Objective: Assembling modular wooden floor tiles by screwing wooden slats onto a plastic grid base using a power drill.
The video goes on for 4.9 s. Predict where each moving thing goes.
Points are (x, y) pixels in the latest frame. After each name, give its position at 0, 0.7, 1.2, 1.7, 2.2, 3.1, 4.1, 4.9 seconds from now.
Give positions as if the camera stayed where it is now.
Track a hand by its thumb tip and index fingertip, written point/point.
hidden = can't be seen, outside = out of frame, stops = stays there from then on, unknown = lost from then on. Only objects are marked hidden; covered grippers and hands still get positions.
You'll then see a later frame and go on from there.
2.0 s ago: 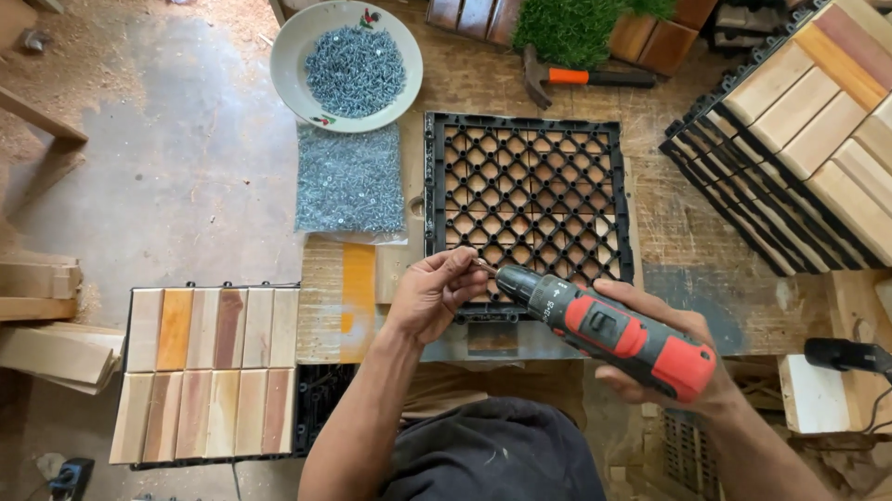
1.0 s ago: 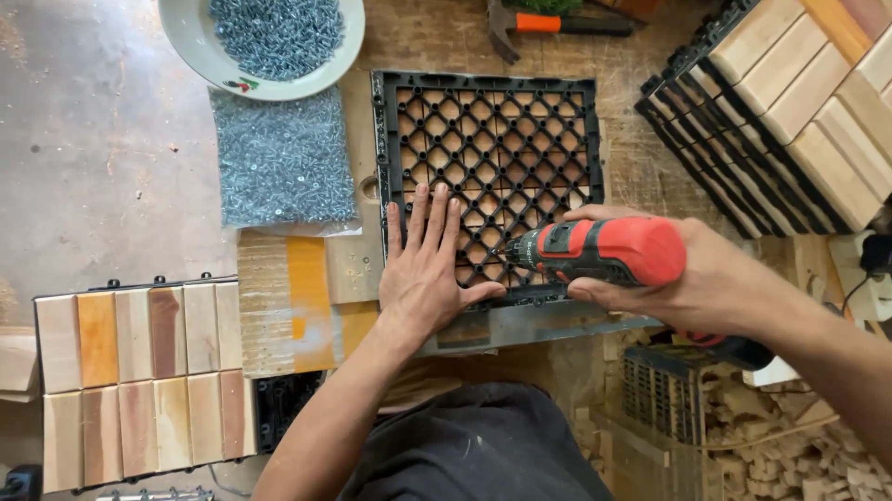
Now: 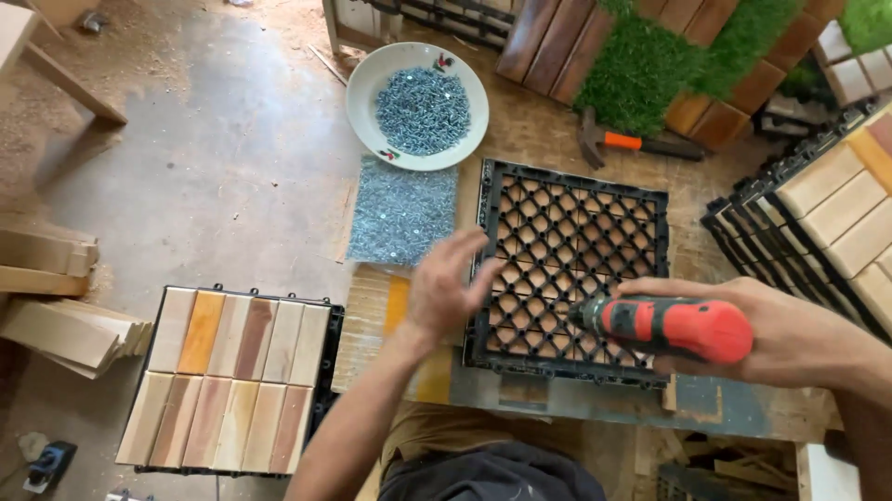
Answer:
red and black cordless drill: (666, 327) (637, 335) (685, 365) (715, 424) (720, 429) (673, 310) (668, 311) (705, 284)
small silver screw: hidden hidden hidden (566, 305) (568, 315) (581, 287) hidden hidden
left hand: (501, 264)/(493, 239) (422, 135)/(420, 148) (478, 182)/(468, 173) (556, 300)/(559, 300) (560, 308)/(563, 314) (572, 331)/(536, 251) (434, 152)/(415, 130) (413, 109)/(413, 109)
right hand: (658, 370)/(617, 294) (617, 368)/(615, 294) (655, 396)/(676, 322) (683, 449)/(707, 375) (686, 454)/(710, 378) (646, 344)/(638, 284) (649, 349)/(636, 280) (680, 313)/(686, 247)

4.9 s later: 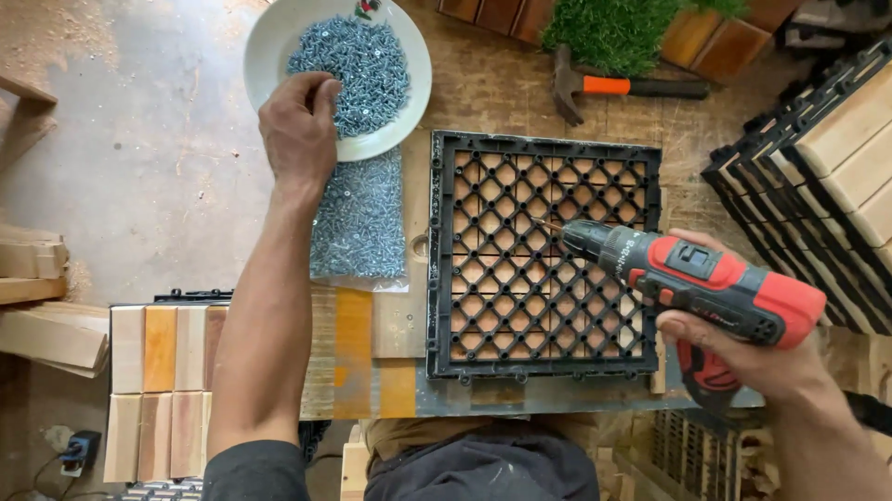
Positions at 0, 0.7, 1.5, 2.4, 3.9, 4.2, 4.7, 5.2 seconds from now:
red and black cordless drill: (697, 285) (597, 323) (614, 396) (599, 344) (518, 342) (558, 340) (715, 348) (701, 349)
small silver screw: hidden (434, 232) (456, 301) (438, 307) hidden hidden hidden hidden
left hand: (331, 82)/(333, 79) (406, 231)/(407, 221) (446, 298)/(456, 294) (470, 348)/(436, 264) (471, 349)/(433, 268) (458, 339)/(436, 268) (362, 110)/(340, 91) (322, 78)/(332, 75)
right hand: (664, 322)/(677, 237) (597, 374)/(590, 269) (601, 445)/(600, 337) (583, 390)/(562, 298) (510, 392)/(471, 299) (545, 401)/(506, 299) (683, 378)/(703, 291) (671, 381)/(686, 295)

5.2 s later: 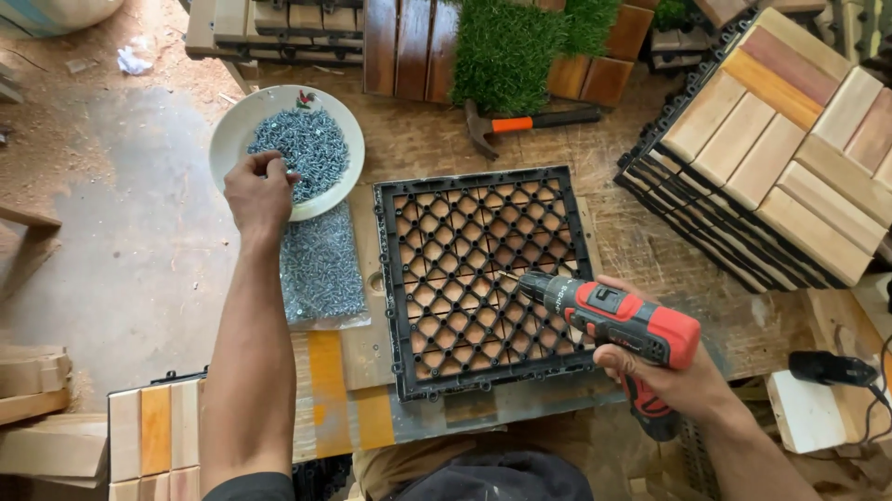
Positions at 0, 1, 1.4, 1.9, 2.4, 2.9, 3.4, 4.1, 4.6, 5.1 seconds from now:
red and black cordless drill: (620, 320) (575, 332) (578, 338) (588, 339) (591, 345) (615, 262) (544, 218) (512, 215) (560, 244) (582, 303)
small silver screw: hidden (437, 261) (446, 261) (469, 285) (460, 275) (481, 240) (453, 242) hidden hidden hidden
left hand: (273, 160)/(283, 157) (425, 249)/(433, 257) (434, 252)/(446, 258) (461, 266)/(471, 275) (447, 263)/(463, 267) (432, 273)/(432, 250) (429, 269)/(429, 250) (430, 264)/(431, 255) (428, 254)/(427, 247) (428, 257)/(438, 253)
right hand: (599, 352)/(602, 278) (565, 373)/(565, 288) (561, 377)/(570, 295) (572, 379)/(573, 296) (574, 384)/(584, 301) (584, 297)/(586, 215) (504, 255)/(516, 247) (499, 265)/(479, 214) (540, 293)/(528, 215) (550, 344)/(550, 258)

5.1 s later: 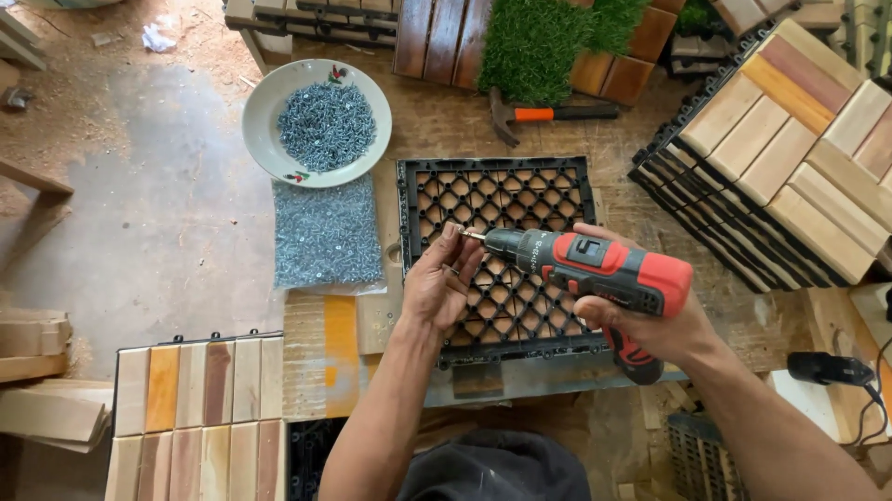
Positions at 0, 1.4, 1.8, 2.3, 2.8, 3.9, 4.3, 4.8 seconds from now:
red and black cordless drill: (602, 271) (513, 211) (490, 189) (476, 207) (565, 238) (631, 355) (612, 352) (693, 328)
small silver screw: (461, 232) (419, 240) hidden hidden hidden hidden hidden hidden
small silver screw: hidden hidden hidden hidden hidden (509, 276) (493, 281) (567, 255)
left hand: (449, 231)/(458, 229) (411, 272)/(411, 243) (426, 280)/(429, 249) (425, 282)/(429, 251) (433, 271)/(433, 244) (502, 261)/(498, 244) (483, 273)/(476, 246) (486, 251)/(474, 232)
right hand: (569, 309)/(574, 229) (489, 253)/(489, 229) (450, 230)/(451, 196) (467, 258)/(457, 205) (529, 284)/(532, 217) (612, 402)/(633, 317) (601, 392)/(611, 318) (692, 349)/(649, 320)

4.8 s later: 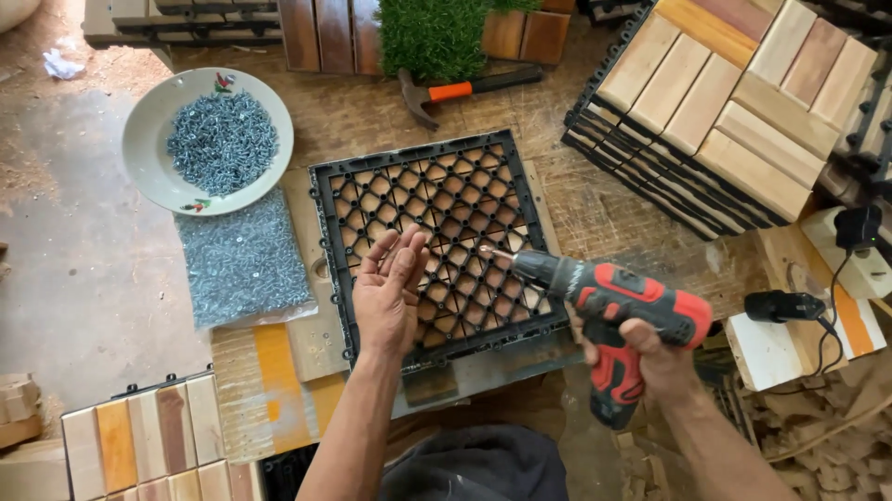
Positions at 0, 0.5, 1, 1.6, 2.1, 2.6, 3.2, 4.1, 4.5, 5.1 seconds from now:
red and black cordless drill: (620, 306) (639, 279) (655, 222) (599, 174) (538, 174) (572, 154) (591, 145) (570, 157) (609, 153) (661, 231)
small silver screw: (485, 248) (523, 223) (531, 197) (509, 208) hidden hidden hidden hidden hidden (544, 207)
left hand: (407, 254)/(395, 235) (380, 253)/(379, 238) (432, 264)/(432, 262) (431, 263)/(433, 261) (488, 236)/(481, 223) (531, 227)/(505, 193) (529, 221)/(511, 193) (532, 224)/(510, 197) (522, 210)/(511, 200) (463, 193)/(473, 218)
right hand: (618, 332)/(580, 302) (636, 289)/(621, 279) (628, 253)/(627, 232) (592, 213)/(574, 184) (556, 217)/(551, 194) (553, 210)/(592, 213) (587, 196)/(582, 186) (551, 213)/(580, 193) (597, 203)/(574, 170) (673, 207)/(634, 223)

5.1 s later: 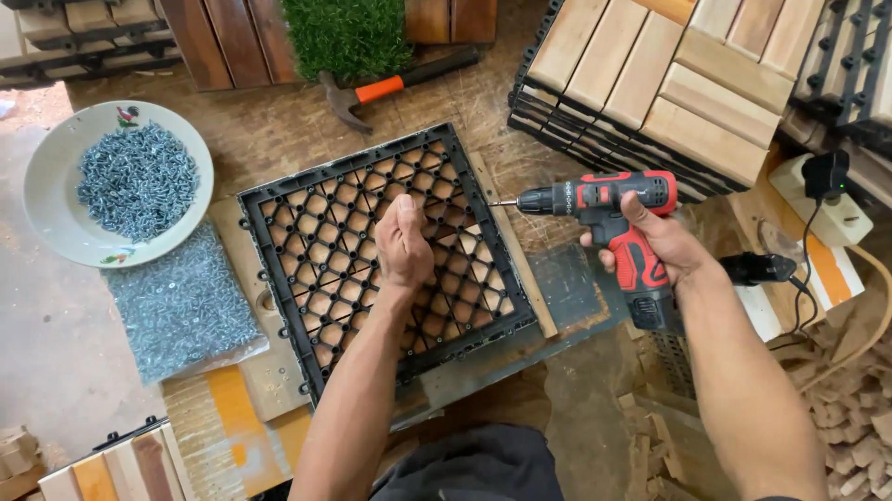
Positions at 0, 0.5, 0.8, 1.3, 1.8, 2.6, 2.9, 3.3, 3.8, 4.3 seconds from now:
red and black cordless drill: (616, 216) (609, 209) (605, 212) (613, 225) (626, 238) (481, 258) (490, 262) (539, 279) (485, 203) (445, 192)
small silver screw: (492, 205) (490, 211) (489, 209) (493, 209) (476, 195) (355, 239) (362, 241) (399, 288) (382, 238) hidden
left hand: (403, 202)/(421, 225) (424, 191)/(437, 202) (420, 195)/(424, 221) (417, 185)/(429, 190) (336, 222)/(344, 205) (345, 247)/(353, 231) (348, 243)/(357, 233) (389, 288)/(398, 280) (437, 261)/(379, 206) (436, 264)/(377, 206)
right hand: (624, 190)/(588, 209) (616, 187)/(578, 210) (611, 189)/(573, 210) (613, 212)/(586, 215) (598, 271)/(594, 250) (461, 301)/(458, 284) (475, 306)/(467, 284) (540, 322)/(554, 279) (479, 253)/(484, 232) (468, 242)/(458, 231)

